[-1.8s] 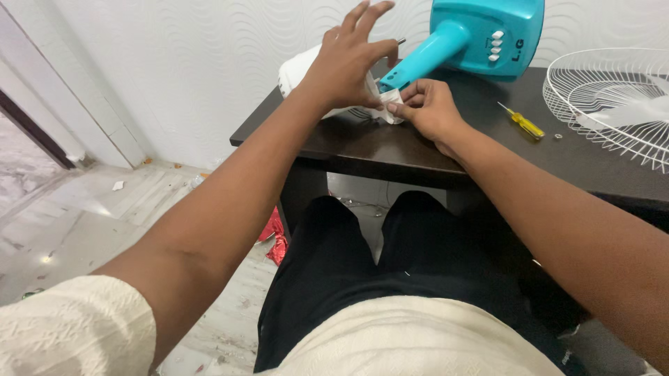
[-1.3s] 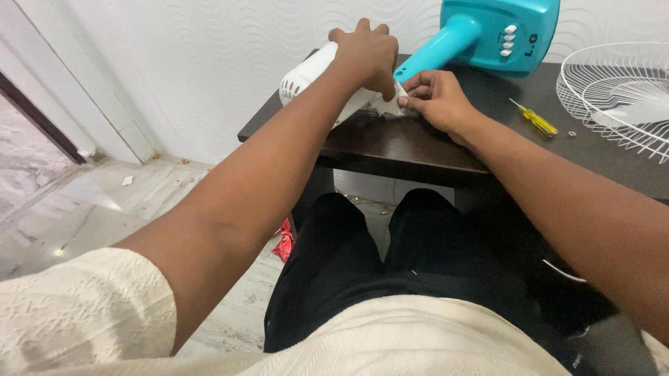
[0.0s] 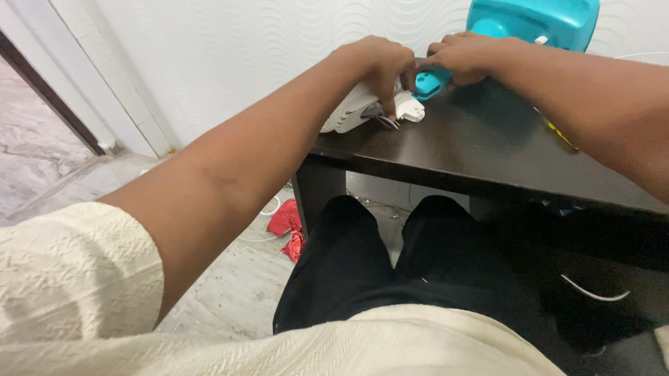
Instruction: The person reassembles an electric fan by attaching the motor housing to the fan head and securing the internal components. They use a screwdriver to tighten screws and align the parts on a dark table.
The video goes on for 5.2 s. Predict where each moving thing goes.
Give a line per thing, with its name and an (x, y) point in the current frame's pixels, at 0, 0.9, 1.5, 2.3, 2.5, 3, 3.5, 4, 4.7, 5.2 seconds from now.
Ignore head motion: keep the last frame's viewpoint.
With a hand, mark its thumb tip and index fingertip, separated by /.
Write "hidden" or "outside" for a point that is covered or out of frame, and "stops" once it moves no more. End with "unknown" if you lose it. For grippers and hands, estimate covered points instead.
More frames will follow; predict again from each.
teal fan base with stand: (500, 33) (511, 34) (517, 35) (518, 40) (504, 44) (511, 34) (506, 67) (510, 52) (511, 53) (507, 49)
white fan motor housing: (353, 106) (340, 94) (340, 94) (333, 86) stops
left hand: (383, 121)/(406, 94) (378, 94)/(383, 66) (374, 91)/(379, 55) (380, 56)/(375, 47) (379, 55)/(373, 45) (378, 55)/(372, 44) (377, 52)/(372, 40) (379, 56)/(373, 43) (374, 57)/(370, 50) (378, 69)/(373, 56)
right hand: (456, 88)/(418, 70) (439, 83)/(419, 54) (435, 81)/(421, 47) (437, 90)/(422, 60) (437, 95)/(413, 69) (425, 78)/(412, 55) (416, 71)/(416, 64) (417, 111)/(421, 76) (432, 93)/(403, 72) (420, 100)/(414, 69)

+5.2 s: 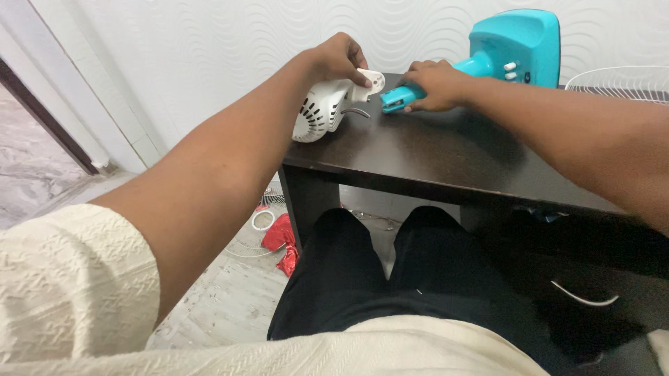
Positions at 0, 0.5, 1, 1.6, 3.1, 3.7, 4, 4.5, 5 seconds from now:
teal fan base with stand: (485, 65) (488, 57) (481, 70) (471, 59) (474, 68) (473, 74) (478, 74) (483, 77) (489, 75)
white fan motor housing: (321, 107) (321, 107) (322, 109) (323, 109) (320, 112) (311, 106) (315, 104) (329, 117) (333, 121)
left hand: (365, 86)/(361, 75) (364, 82)/(361, 72) (366, 73)/(362, 68) (369, 80)/(365, 73) (366, 74)/(358, 67) (342, 34)/(333, 33) (325, 80)/(315, 96) (338, 92)/(317, 52) (370, 111)/(370, 79)
right hand: (407, 114)/(400, 86) (403, 106)/(401, 89) (391, 79)/(406, 79) (392, 83)/(408, 95) (388, 111)/(402, 65) (385, 114)/(402, 70) (388, 111)/(406, 67) (394, 110)/(409, 71) (406, 112)/(410, 75)

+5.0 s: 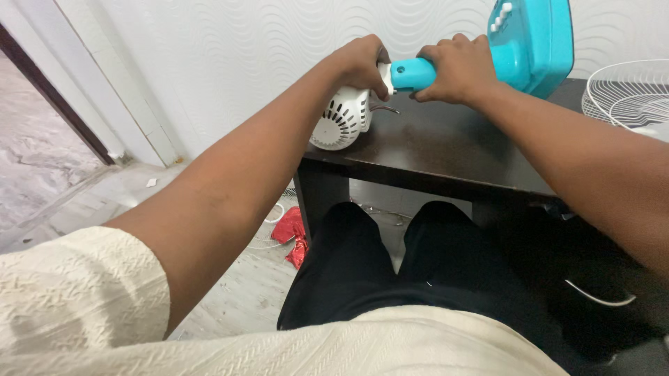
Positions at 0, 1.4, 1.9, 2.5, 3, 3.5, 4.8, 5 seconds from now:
teal fan base with stand: (508, 63) (526, 49) (531, 50) (516, 49) (517, 49) (516, 55) (498, 73) (496, 78)
left hand: (382, 101)/(382, 67) (374, 89)/(368, 60) (377, 95)/(370, 70) (381, 109)/(381, 81) (382, 105)/(375, 75) (379, 104)/(374, 75) (388, 107)/(389, 85) (388, 106)/(383, 81)
right hand: (419, 102)/(424, 63) (452, 99)/(442, 60) (454, 105)/(442, 66) (445, 111)/(431, 70) (440, 108)/(430, 70) (431, 107)/(423, 69) (426, 123)/(417, 81) (425, 124)/(421, 83)

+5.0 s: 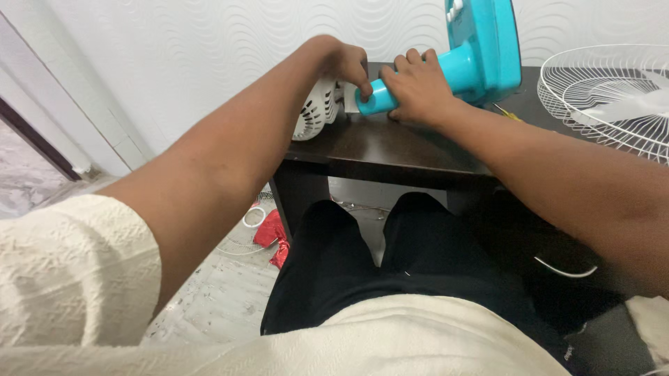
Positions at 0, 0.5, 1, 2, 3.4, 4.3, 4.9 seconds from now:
small metal bolt: hidden hidden hidden (583, 29) (379, 82) (396, 115) hidden
left hand: (360, 101)/(355, 78) (360, 94)/(359, 84) (361, 94)/(360, 81) (359, 96)/(358, 87) (366, 76)/(356, 84) (358, 105)/(352, 88) (359, 109)/(358, 80)
right hand: (397, 117)/(390, 78) (412, 110)/(393, 74) (592, 106)/(594, 98) (602, 12)/(601, 10) (383, 87)/(387, 81) (400, 71)/(400, 105) (415, 80)/(424, 94)

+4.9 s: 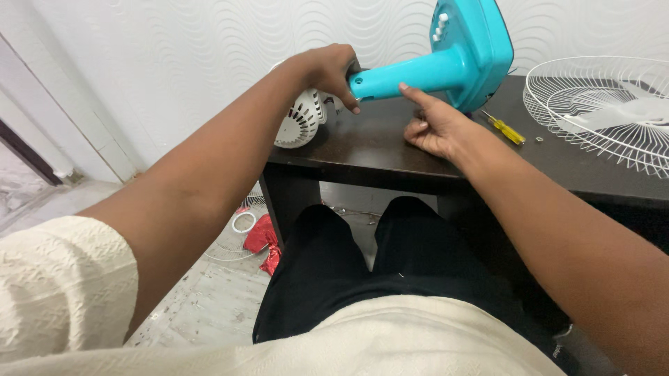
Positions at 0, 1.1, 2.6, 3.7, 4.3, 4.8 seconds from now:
teal fan base with stand: (447, 69) (441, 71) (463, 66) (460, 65) (449, 68) (450, 69)
white fan motor housing: (300, 113) (300, 111) (309, 92) (303, 88) (305, 97) (303, 98)
left hand: (351, 114)/(349, 86) (341, 125)/(340, 97) (361, 105)/(354, 72) (359, 112)/(364, 62) (362, 113)/(362, 77) (360, 115)/(362, 78)
right hand: (405, 86)/(413, 100) (406, 71)/(413, 85) (410, 62)/(413, 75) (408, 68)/(409, 75) (405, 70)/(406, 80) (420, 91)/(402, 111)

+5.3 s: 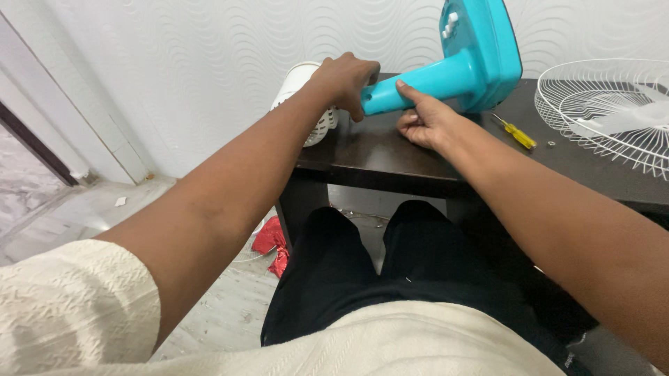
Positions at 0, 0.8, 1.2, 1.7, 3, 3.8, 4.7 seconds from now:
teal fan base with stand: (457, 76) (454, 77) (451, 76) (454, 74) (454, 73) (444, 69) (443, 72)
small metal bolt: hidden hidden hidden (398, 101) (367, 92) (362, 86) (368, 88)
left hand: (353, 122)/(368, 84) (352, 120)/(363, 73) (349, 123)/(370, 67) (350, 121)/(369, 66) (352, 116)/(369, 62) (350, 112)/(363, 72) (358, 118)/(368, 84)
right hand: (399, 81)/(408, 94) (391, 87)/(396, 100) (389, 89)/(393, 103) (395, 100)/(381, 99) (367, 100)/(368, 84) (441, 122)/(444, 114) (536, 136)/(537, 125)

